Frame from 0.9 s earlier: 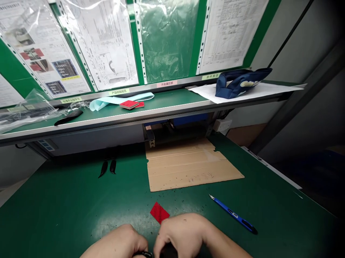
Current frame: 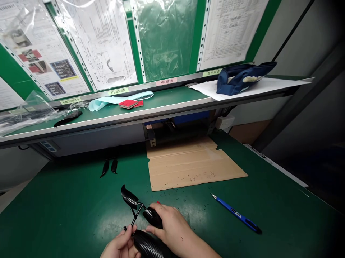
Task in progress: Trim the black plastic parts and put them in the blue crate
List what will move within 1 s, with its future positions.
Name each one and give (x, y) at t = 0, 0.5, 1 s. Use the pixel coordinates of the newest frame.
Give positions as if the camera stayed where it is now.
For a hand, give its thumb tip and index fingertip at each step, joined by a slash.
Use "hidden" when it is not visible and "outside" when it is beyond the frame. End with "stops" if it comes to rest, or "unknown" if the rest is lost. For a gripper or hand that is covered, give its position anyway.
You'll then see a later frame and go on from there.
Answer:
black plastic parts on a sprue: (143, 224) (136, 222) (123, 216)
left hand: (135, 224)/(135, 225) (131, 221)/(129, 231) (112, 210)/(110, 225)
right hand: (148, 230)/(149, 212) (151, 233)/(154, 231) (145, 242)/(142, 215)

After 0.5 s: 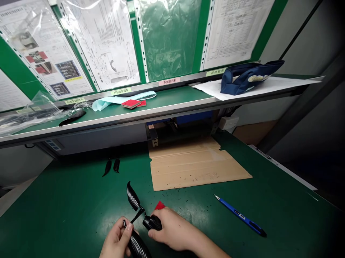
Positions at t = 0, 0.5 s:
black plastic parts on a sprue: (139, 221) (125, 215)
left hand: (133, 219)/(131, 230) (114, 208)/(112, 223)
right hand: (153, 233)/(155, 230) (147, 241)/(144, 214)

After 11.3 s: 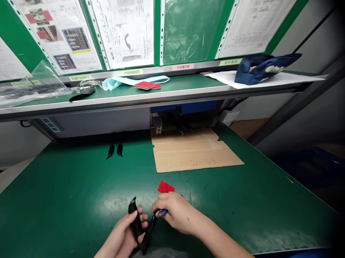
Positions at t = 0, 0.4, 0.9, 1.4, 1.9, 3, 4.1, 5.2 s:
blue trimming knife: (164, 212) (167, 204) (167, 213) (179, 202) (182, 207) (174, 208) (174, 214) (175, 215)
curved black plastic part: (135, 219) (142, 213) (151, 205) (144, 207) (149, 217) (142, 217) (148, 225) (141, 209)
curved black plastic part: (149, 232) (152, 206) (151, 195) (152, 225) (157, 237) (152, 236) (159, 244) (155, 226)
left hand: (138, 210)/(141, 207) (151, 209)/(156, 198) (156, 202)/(157, 193) (146, 214)/(141, 195) (149, 225)/(145, 205) (144, 225)/(135, 205) (151, 238)/(141, 216) (145, 212)/(135, 198)
right hand: (160, 208)/(153, 211) (154, 208)/(154, 196) (156, 215)/(157, 213) (167, 227)/(160, 205) (168, 231)/(171, 220) (178, 228)/(167, 215) (178, 234)/(171, 222) (161, 252)/(162, 227)

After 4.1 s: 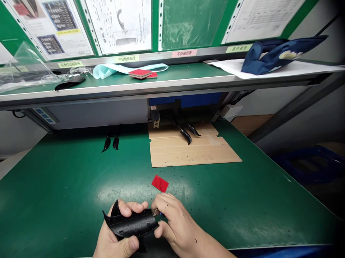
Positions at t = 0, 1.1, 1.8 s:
curved black plastic part: (132, 224) (126, 206) (126, 213)
curved black plastic part: (141, 244) (139, 225) (140, 231)
left hand: (133, 238)/(127, 214) (129, 210)/(122, 195) (133, 218)/(121, 202)
right hand: (161, 236)/(158, 220) (144, 251)/(150, 223) (145, 243)/(153, 235)

